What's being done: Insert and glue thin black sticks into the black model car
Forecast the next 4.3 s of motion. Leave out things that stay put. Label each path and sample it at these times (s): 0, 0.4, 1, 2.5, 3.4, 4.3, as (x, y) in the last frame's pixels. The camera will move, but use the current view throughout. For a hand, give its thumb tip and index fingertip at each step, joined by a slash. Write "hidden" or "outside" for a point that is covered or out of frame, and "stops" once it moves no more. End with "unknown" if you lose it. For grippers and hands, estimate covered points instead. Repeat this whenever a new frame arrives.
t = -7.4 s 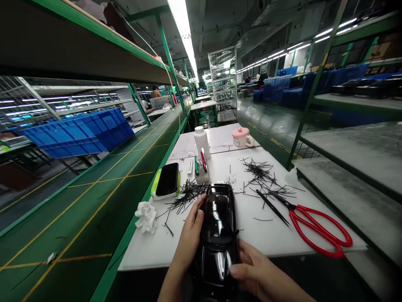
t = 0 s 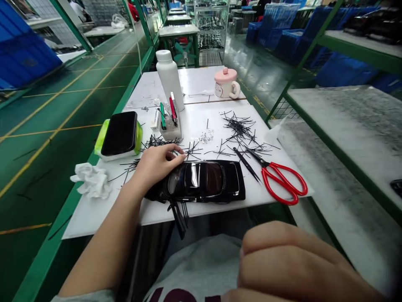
black model car: (196, 181) (196, 183) (192, 178) (181, 183) (177, 178) (177, 178)
black tweezers: (246, 164) (246, 164) hidden (268, 178) (275, 205) (226, 159)
thin black stick: hidden hidden hidden (221, 176) (205, 196) hidden
left hand: (185, 156)/(182, 157) (175, 151)/(174, 145) (174, 211)/(165, 168) (177, 207)/(154, 167) (198, 192)/(202, 191) (179, 203)/(185, 209)

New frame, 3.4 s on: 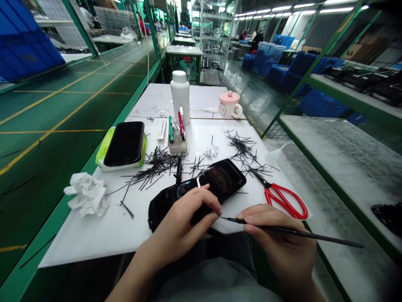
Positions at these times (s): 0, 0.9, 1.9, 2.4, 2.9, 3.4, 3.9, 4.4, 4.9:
black tweezers: (298, 232) (247, 187) stops
thin black stick: (224, 218) hidden (219, 203) (226, 208) (226, 211) stops
left hand: (213, 212)/(220, 212) (192, 223)/(200, 231) (216, 204)/(210, 204) (221, 210)/(207, 219) (220, 211)/(206, 220) (220, 212)/(206, 221) (220, 210)/(204, 218) (215, 211)/(202, 222) (208, 205)/(209, 217)
right hand: (244, 225)/(249, 225) (218, 155)/(221, 156) (227, 192)/(232, 196) (226, 209)/(232, 212) (226, 211)/(232, 212) (226, 211)/(231, 210) (223, 215)/(228, 212) (227, 213)/(237, 219) (230, 212)/(241, 221)

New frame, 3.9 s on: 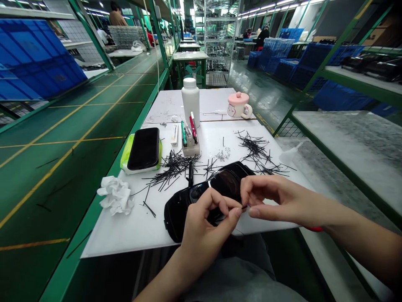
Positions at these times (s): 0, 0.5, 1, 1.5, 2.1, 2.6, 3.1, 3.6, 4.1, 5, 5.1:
thin black stick: (244, 207) (243, 209) (243, 210) (232, 205) (232, 212) (230, 215) (223, 220) (218, 219) (222, 221) (242, 214) (243, 213)
left hand: (239, 209)/(225, 217) (234, 210)/(223, 220) (226, 205)/(228, 216) (226, 202)/(227, 212) (225, 201)/(226, 207) (223, 201)/(226, 205) (200, 194)/(199, 195) (196, 193)/(195, 194) (205, 198)/(207, 201) (236, 212)/(230, 220) (236, 212)/(229, 220)
right hand: (243, 213)/(247, 211) (247, 212)/(257, 218) (250, 211)/(262, 220) (239, 209)/(230, 203) (239, 217)/(233, 219) (237, 219)/(229, 219) (235, 221)/(227, 215) (228, 222)/(221, 220) (230, 223)/(226, 225) (245, 213)/(240, 218) (245, 213)/(240, 218)

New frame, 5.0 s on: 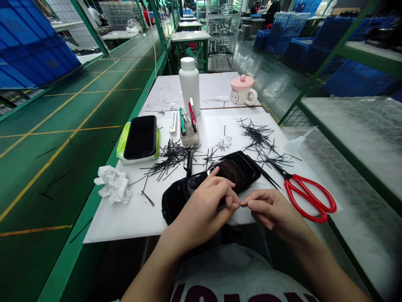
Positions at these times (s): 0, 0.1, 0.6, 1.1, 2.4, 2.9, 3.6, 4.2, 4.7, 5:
red-handled scissors: (300, 186) (300, 186) (295, 185) (306, 205) (288, 218) (290, 178) stops
translucent white glue bottle: (295, 145) (295, 145) (295, 145) (295, 145) (295, 145) (295, 145) (306, 212) (257, 209) stops
thin black stick: (241, 205) (241, 204) (248, 189) hidden hidden hidden hidden hidden hidden hidden
left hand: (234, 203)/(228, 211) (235, 203)/(227, 211) (230, 196)/(222, 204) (225, 193)/(216, 201) (224, 192)/(216, 202) (221, 191)/(214, 200) (217, 193)/(209, 199) stops
right hand: (244, 204)/(239, 208) (244, 204)/(238, 208) (297, 190)/(295, 179) (302, 220)/(309, 195) (289, 225)/(288, 206) (297, 160)/(302, 157) (280, 201)/(271, 198) (241, 201)/(235, 206) stops

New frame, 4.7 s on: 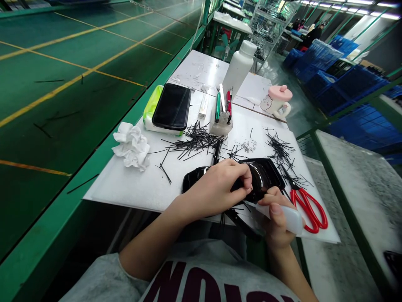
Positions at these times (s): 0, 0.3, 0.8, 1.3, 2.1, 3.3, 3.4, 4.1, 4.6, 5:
black tweezers: hidden hidden hidden hidden hidden (290, 177) (331, 174) (380, 211) (358, 220) (307, 228)
translucent white glue bottle: (282, 216) (282, 217) (283, 217) (283, 217) (327, 233) (313, 166) stops
left hand: (246, 188)/(247, 193) (246, 188)/(247, 193) (246, 188)/(247, 193) (246, 188)/(247, 193) (249, 188)/(245, 191) (256, 193)/(254, 200) (256, 193)/(253, 199) (259, 194)/(250, 199) (250, 186)/(243, 194) (212, 159)/(204, 163)
right hand: (270, 205)/(259, 208) (271, 204)/(260, 208) (270, 204)/(259, 208) (270, 203)/(259, 208) (313, 218)/(295, 216) (286, 186)/(281, 180) (302, 185)/(300, 171) (293, 201)/(298, 200) (284, 208)/(287, 211) (258, 215)/(262, 218)

